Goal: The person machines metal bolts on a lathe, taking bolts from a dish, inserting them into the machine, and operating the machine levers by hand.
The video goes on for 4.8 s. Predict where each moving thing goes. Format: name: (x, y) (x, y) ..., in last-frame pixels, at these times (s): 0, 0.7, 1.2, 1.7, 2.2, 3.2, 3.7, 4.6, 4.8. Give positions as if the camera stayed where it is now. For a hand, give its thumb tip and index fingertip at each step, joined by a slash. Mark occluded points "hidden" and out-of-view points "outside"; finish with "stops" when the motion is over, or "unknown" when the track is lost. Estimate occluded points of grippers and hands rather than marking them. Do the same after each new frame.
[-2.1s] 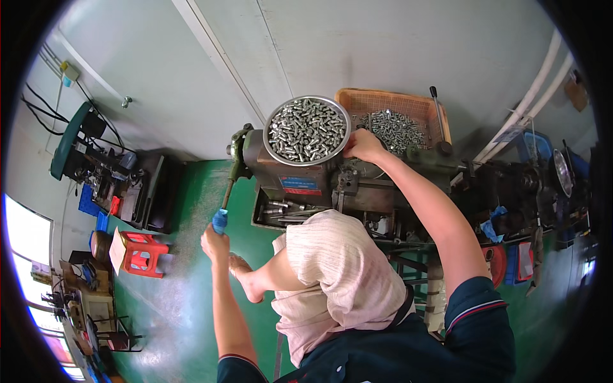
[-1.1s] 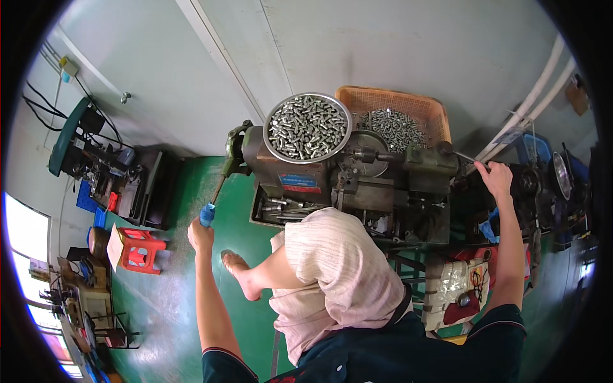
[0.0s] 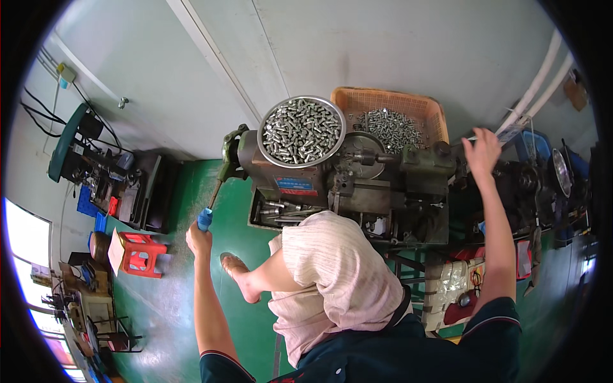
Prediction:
lathe lever with blue grip: (210, 205) (221, 207) (232, 207) (228, 209) (228, 210) (220, 210) (212, 205) stops
steel feed lever with black grip: (468, 140) (441, 110) (441, 110) (441, 110) (441, 110) (441, 110) (448, 113) (469, 162) (470, 163)
small metal bolt: hidden (338, 148) (364, 113) hidden hidden hidden hidden hidden hidden
small metal bolt: hidden hidden hidden (297, 156) (327, 121) (341, 152) hidden hidden hidden
left hand: (201, 231)/(200, 223) (218, 237)/(211, 228) (228, 238)/(223, 229) (226, 239)/(223, 232) (226, 237)/(224, 232) (215, 236)/(213, 230) (203, 231)/(204, 225) stops
right hand: (462, 138)/(472, 132) (340, 158)/(338, 149) (362, 114)/(366, 111) (305, 155)/(306, 150) (330, 120)/(333, 119) (340, 155)/(341, 150) (434, 116)/(442, 114) (473, 164)/(488, 172) (473, 166)/(488, 174)

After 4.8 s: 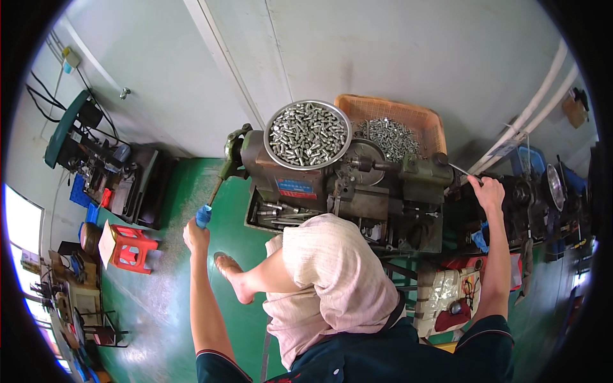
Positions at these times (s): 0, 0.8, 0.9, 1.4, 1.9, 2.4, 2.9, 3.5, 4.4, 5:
lathe lever with blue grip: (209, 202) (210, 205) (216, 205) (228, 207) (228, 206) (228, 206) (226, 207) (212, 204) stops
steel feed lever with black grip: (467, 174) (444, 123) (444, 123) (444, 123) (444, 123) (444, 123) (444, 123) (444, 123) (469, 171) (466, 173)
small metal bolt: hidden (344, 153) (348, 153) (370, 138) hidden hidden hidden hidden hidden hidden
small metal bolt: hidden hidden hidden hidden (305, 151) (356, 121) (344, 155) (343, 156) hidden hidden
left hand: (199, 228)/(199, 221) (201, 232)/(201, 224) (207, 233)/(206, 226) (223, 236)/(221, 229) (224, 234)/(221, 228) (224, 234)/(222, 228) (222, 236)/(220, 231) (203, 232)/(203, 226) (198, 228)/(199, 222) (200, 228)/(199, 220)
right hand: (470, 177)/(484, 186) (346, 156)/(346, 153) (346, 157)/(346, 153) (367, 140)/(369, 137) (310, 150)/(315, 147) (360, 127)/(361, 124) (347, 161)/(346, 156) (342, 157)/(344, 152) (472, 174)/(485, 183) (470, 176)/(484, 184)

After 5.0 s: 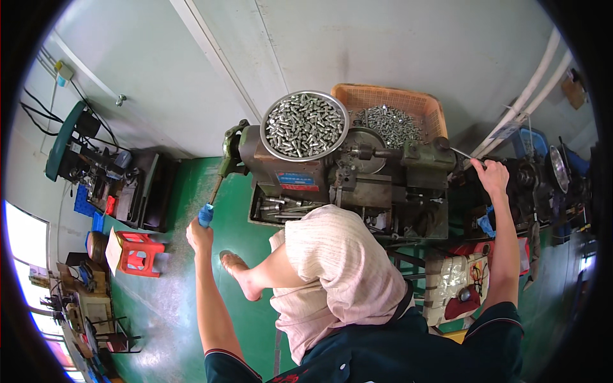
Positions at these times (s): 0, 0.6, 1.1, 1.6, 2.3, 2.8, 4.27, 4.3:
lathe lever with blue grip: (211, 201) (209, 202) (213, 202) (231, 204) (230, 204) (230, 203) (215, 202) (213, 201)
steel feed lever with black grip: (469, 157) (463, 123) (442, 106) stops
small metal bolt: hidden hidden hidden hidden (311, 136) (314, 138) (346, 145) (346, 144)
left hand: (204, 227)/(202, 219) (202, 226)/(202, 220) (205, 228)/(204, 223) (228, 233)/(226, 227) (227, 233)/(226, 227) (227, 233)/(226, 228) (210, 230)/(209, 223) (206, 229)/(206, 222)
right hand: (474, 160)/(488, 168) (440, 127)/(447, 117) (346, 150)/(346, 145) (348, 150)/(348, 147) (317, 137)/(318, 133) (319, 139)/(322, 134) (344, 149)/(345, 145) (344, 147)/(346, 143)

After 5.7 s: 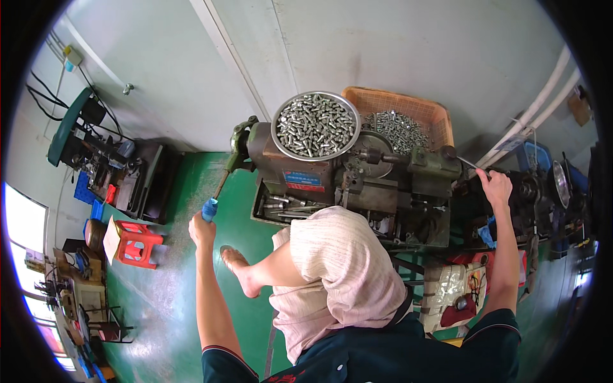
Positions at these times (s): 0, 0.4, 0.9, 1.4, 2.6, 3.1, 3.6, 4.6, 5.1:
lathe lever with blue grip: (215, 196) (212, 198) (214, 196) (233, 201) (234, 200) (231, 201) (215, 198) stops
steel feed lever with black grip: (476, 168) (474, 168) (448, 115) (448, 115) (448, 115) (448, 115) (448, 115) (476, 167) (474, 168)
small metal bolt: hidden hidden hidden hidden (359, 108) (350, 148) (352, 147) hidden hidden
left hand: (206, 222)/(206, 215) (204, 222)/(204, 215) (204, 221)/(205, 217) (227, 229)/(224, 223) (229, 229)/(227, 222) (229, 230)/(227, 225) (205, 225)/(206, 219) unknown
right hand: (479, 170)/(492, 180) (479, 170)/(490, 177) (362, 143)/(363, 138) (353, 153)/(354, 150) (359, 112)/(363, 111) (353, 155)/(353, 150) (354, 147)/(355, 144) (480, 170)/(493, 178) (478, 170)/(492, 181)

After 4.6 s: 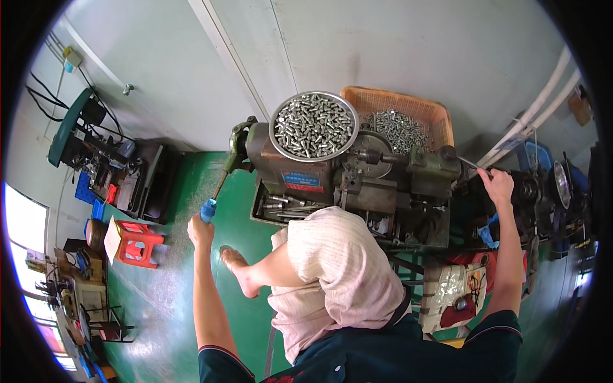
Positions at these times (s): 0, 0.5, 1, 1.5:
steel feed lever with black grip: (476, 167) (474, 168) (468, 131) (446, 114)
right hand: (480, 170)/(494, 178) (478, 170)/(492, 181) (447, 133)/(456, 124) (350, 153)/(350, 149)

